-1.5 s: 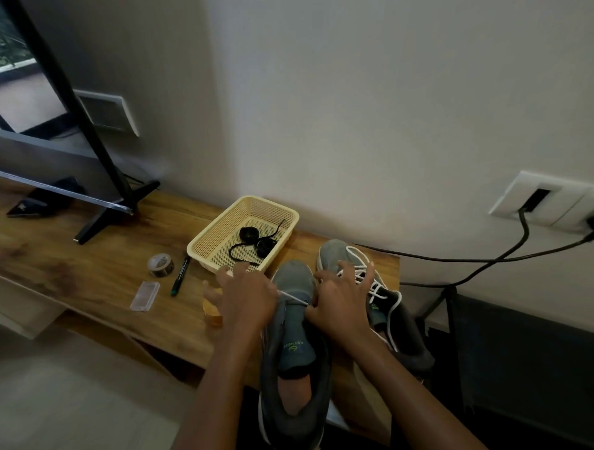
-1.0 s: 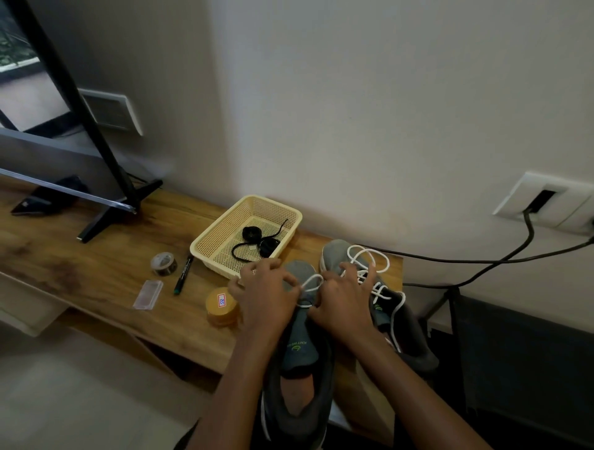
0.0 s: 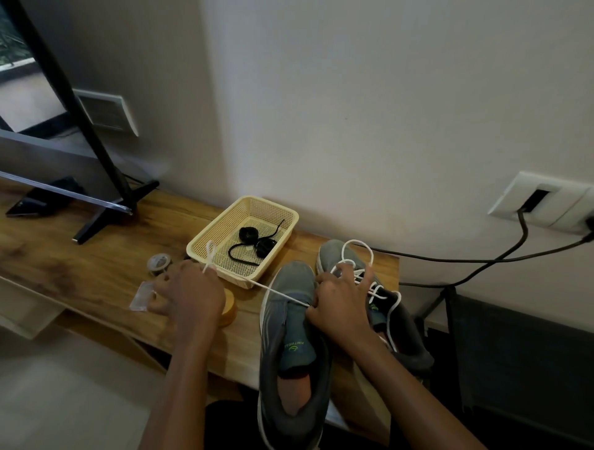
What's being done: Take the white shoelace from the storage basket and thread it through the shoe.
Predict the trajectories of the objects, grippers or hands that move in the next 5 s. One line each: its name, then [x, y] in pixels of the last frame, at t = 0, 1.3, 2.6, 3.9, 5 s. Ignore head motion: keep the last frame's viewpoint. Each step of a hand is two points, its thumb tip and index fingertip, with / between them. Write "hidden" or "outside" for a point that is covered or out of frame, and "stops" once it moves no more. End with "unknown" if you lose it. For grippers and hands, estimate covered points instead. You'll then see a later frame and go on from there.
white shoelace: [265, 287] [305, 274] [291, 283] [276, 290] [285, 296]
left hand: [205, 267]/[199, 270] [263, 252]/[268, 243] [284, 305]/[277, 299] [269, 299]/[267, 306] [274, 297]/[274, 304]
right hand: [313, 297]/[319, 290] [327, 261]/[320, 262] [291, 297]/[297, 293] [285, 302]/[288, 302] [291, 300]/[295, 282]

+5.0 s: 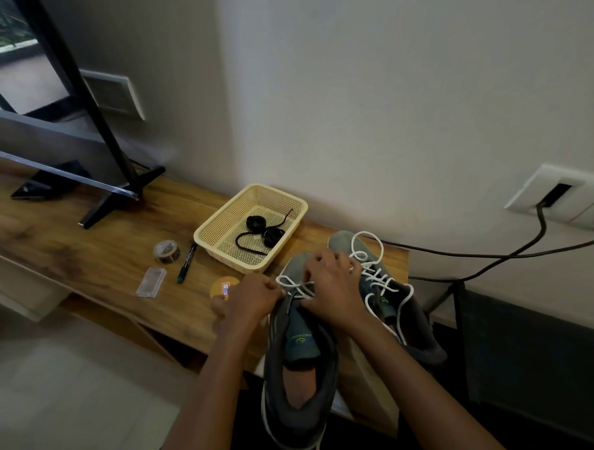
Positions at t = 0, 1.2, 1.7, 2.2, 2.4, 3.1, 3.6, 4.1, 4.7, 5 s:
white shoelace: [293, 287] [297, 290] [292, 282] [297, 288] [285, 290] [305, 296] [305, 296] [310, 303] [336, 384] [354, 431]
left hand: [282, 287]/[281, 294] [286, 283]/[285, 278] [251, 257]/[246, 242] [272, 273]/[269, 273] [228, 247]/[225, 248] [245, 220]/[251, 223] [227, 163]/[232, 153] [223, 133]/[226, 116] [311, 43]/[328, 19] [346, 35]/[335, 7]
right hand: [300, 290]/[304, 273] [309, 300]/[322, 289] [310, 301]/[321, 291] [310, 302]/[321, 291] [311, 303]/[323, 293] [356, 243]/[354, 249] [367, 234]/[365, 231] [409, 133]/[417, 128] outside unknown

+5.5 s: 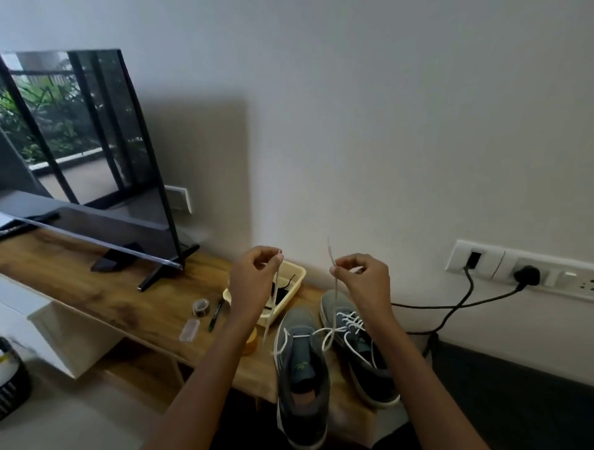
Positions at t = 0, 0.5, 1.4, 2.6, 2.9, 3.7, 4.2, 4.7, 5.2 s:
white shoelace: [302, 336] [299, 336] [287, 337] [311, 344] [315, 345] [315, 341] [308, 326] [306, 334] [297, 336]
left hand: [279, 253]/[280, 249] [285, 323]/[286, 324] [233, 328]/[233, 326] [330, 169]/[331, 160] [329, 160]/[335, 151] [316, 160]/[312, 159] [267, 247]/[268, 248] [290, 311]/[284, 319] [279, 326]/[279, 329]
right hand: [330, 268]/[332, 264] [314, 322]/[310, 324] [316, 330]/[314, 334] [354, 185]/[356, 180] [354, 178]/[354, 174] [350, 163]/[355, 162] [340, 251]/[340, 250] [308, 314]/[309, 315] [310, 329]/[307, 332]

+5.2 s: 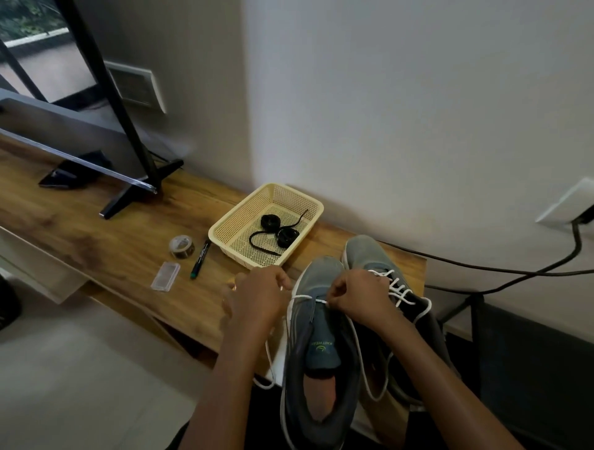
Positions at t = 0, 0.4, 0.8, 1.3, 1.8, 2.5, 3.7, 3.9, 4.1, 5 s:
left hand: [286, 283]/[286, 289] [308, 299]/[300, 299] [306, 307]/[302, 311] [303, 309]/[303, 315] [300, 298]/[300, 300] [295, 296]/[289, 302] [293, 284]/[293, 283] [306, 296]/[303, 293] [294, 289]/[292, 291] [284, 292]/[285, 302]
right hand: [330, 290]/[324, 294] [323, 291]/[319, 296] [317, 293]/[316, 304] [315, 294]/[313, 306] [307, 300]/[308, 304] [316, 305]/[316, 283] [320, 300]/[334, 294] [320, 308]/[337, 302] [327, 307]/[340, 300] [329, 307]/[343, 301]

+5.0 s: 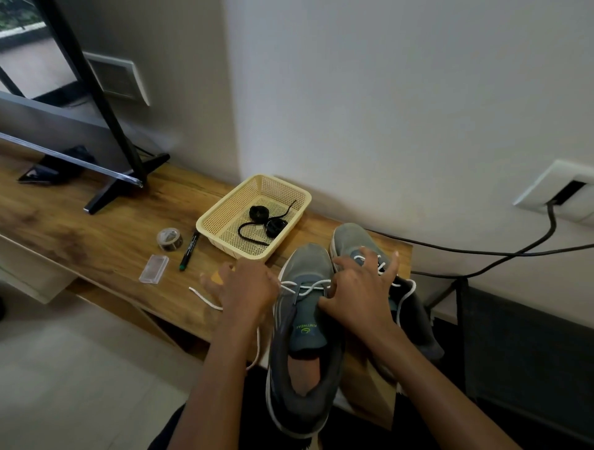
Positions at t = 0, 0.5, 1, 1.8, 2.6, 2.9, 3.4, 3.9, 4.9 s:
white shoelace: [299, 287] [301, 288] [296, 287] [305, 288] [308, 290] [308, 289] [305, 289] [300, 271] [308, 270]
left hand: [274, 280]/[274, 290] [289, 291]/[281, 296] [278, 281]/[276, 290] [299, 272]/[297, 253] [285, 283]/[282, 284] [286, 276]/[286, 284] [283, 267]/[273, 287] [250, 198]/[273, 205] [254, 206]/[268, 223]
right hand: [318, 292]/[332, 287] [318, 292]/[330, 288] [320, 290]/[330, 285] [321, 283]/[330, 285] [320, 283]/[330, 285] [316, 280]/[329, 284] [335, 258]/[321, 257] [290, 245]/[300, 250] [304, 236]/[310, 240]

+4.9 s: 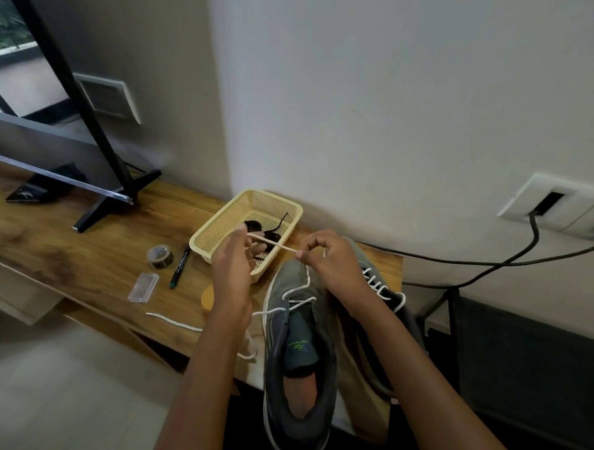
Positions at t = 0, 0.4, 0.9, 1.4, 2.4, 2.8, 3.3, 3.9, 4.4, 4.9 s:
white shoelace: [297, 286] [293, 289] [292, 288] [301, 284] [300, 285] [301, 284] [304, 286] [306, 295] [304, 294] [296, 297]
left hand: [242, 224]/[256, 240] [248, 221]/[245, 218] [248, 221]/[248, 219] [305, 307]/[299, 300] [310, 300]/[308, 303] [311, 302]/[309, 305] [312, 301]/[313, 305] [299, 309]/[307, 298] [302, 309]/[304, 297] [277, 296]/[274, 298]
right hand: [293, 252]/[299, 256] [291, 262]/[298, 266] [322, 293]/[320, 299] [315, 297]/[321, 298] [320, 291]/[322, 297] [325, 297]/[321, 296] [326, 296]/[324, 298] [324, 289]/[319, 290] [317, 296]/[318, 295] [321, 289]/[318, 287]

